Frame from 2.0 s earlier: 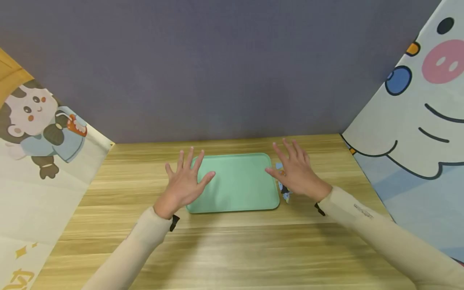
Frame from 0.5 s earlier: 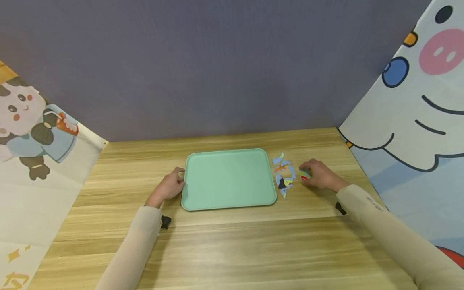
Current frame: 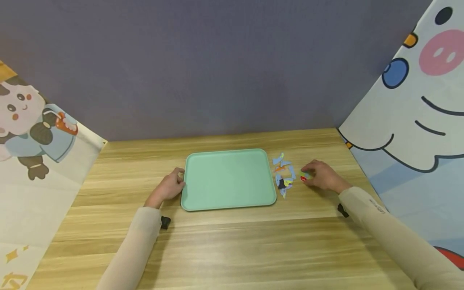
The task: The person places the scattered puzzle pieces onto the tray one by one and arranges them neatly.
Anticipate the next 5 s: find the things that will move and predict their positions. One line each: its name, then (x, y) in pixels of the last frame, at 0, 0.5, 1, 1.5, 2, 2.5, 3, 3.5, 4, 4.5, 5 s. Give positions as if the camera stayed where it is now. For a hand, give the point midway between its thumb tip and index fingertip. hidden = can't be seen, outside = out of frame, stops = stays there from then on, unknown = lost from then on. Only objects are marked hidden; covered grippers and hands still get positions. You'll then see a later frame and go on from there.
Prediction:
red, yellow and blue puzzle piece: (305, 176) (301, 173) (282, 161) (257, 156) (230, 161) (213, 164) (203, 169) (195, 170) (194, 168) stops
right hand: (306, 178) (303, 173) (285, 164) (259, 160) (231, 164) (214, 165) (204, 171) (195, 172) (195, 170) (195, 170) (216, 162)

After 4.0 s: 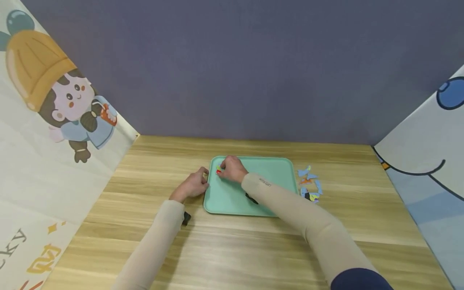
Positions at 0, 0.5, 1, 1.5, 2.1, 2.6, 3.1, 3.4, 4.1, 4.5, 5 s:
blue puzzle piece with pale yellow tip: (304, 172) (304, 172) (304, 172) (304, 172) (304, 172) (304, 172) (307, 166) (307, 163) (304, 161) (303, 161) (297, 154)
right hand: (220, 172) (221, 171) (242, 167) (275, 159) (302, 156) (308, 165) (307, 166) (309, 165) (307, 165) (306, 165) (298, 158)

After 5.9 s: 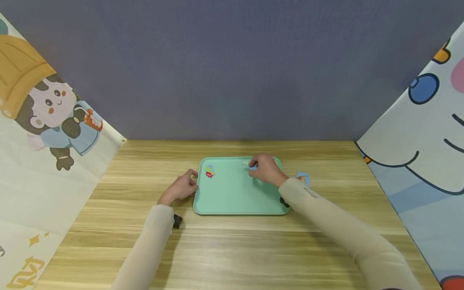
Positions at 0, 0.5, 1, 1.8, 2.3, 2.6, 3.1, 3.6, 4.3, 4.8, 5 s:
blue puzzle piece with pale yellow tip: (251, 168) (237, 172) (229, 173) (223, 169) (226, 172) stops
right hand: (252, 170) (240, 175) (231, 178) (225, 173) (236, 168) (255, 169) (277, 169) (296, 174) (307, 179) (312, 179) (314, 180)

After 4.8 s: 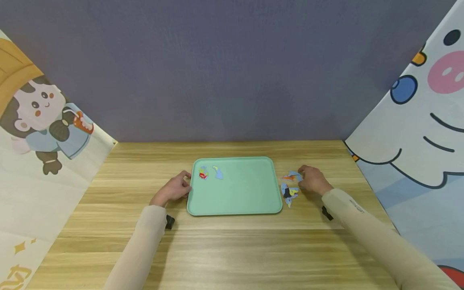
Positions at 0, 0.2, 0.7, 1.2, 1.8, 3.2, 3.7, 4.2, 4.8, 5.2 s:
long light blue puzzle piece: (299, 177) (298, 177) (296, 174) (292, 172) (279, 168) (240, 171) (230, 171) (228, 170) (228, 171) (229, 174)
right hand: (303, 178) (304, 179) (304, 178) (297, 176) (282, 173) (242, 177) (233, 175) (229, 176) (231, 172) (247, 169)

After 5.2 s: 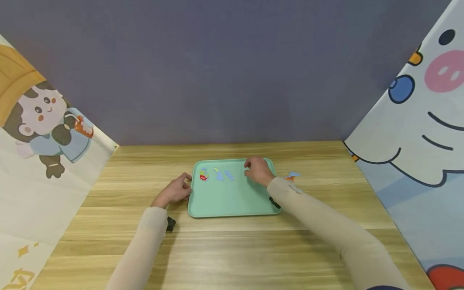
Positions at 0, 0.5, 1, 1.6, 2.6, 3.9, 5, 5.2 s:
small light blue puzzle piece: (294, 174) (294, 174) (294, 174) (291, 174) (290, 173) (289, 172) (253, 172) (248, 173)
right hand: (247, 170) (276, 174) (296, 178) (298, 177) (297, 175) (293, 174) (256, 172) (252, 174)

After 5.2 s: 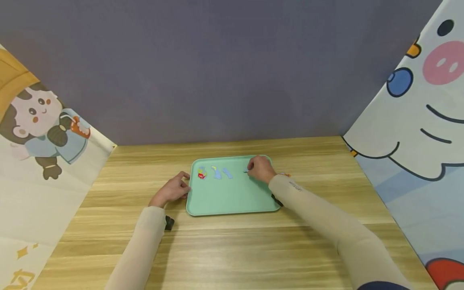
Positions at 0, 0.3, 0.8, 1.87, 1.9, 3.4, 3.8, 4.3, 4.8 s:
thin orange puzzle piece: (287, 175) (287, 175) (287, 175) (287, 175) (287, 175) (287, 173) (284, 170) (275, 165) (258, 168)
right hand: (251, 172) (246, 173) (245, 173) (284, 171) (285, 172) (290, 177) (289, 173) (276, 168) (262, 171)

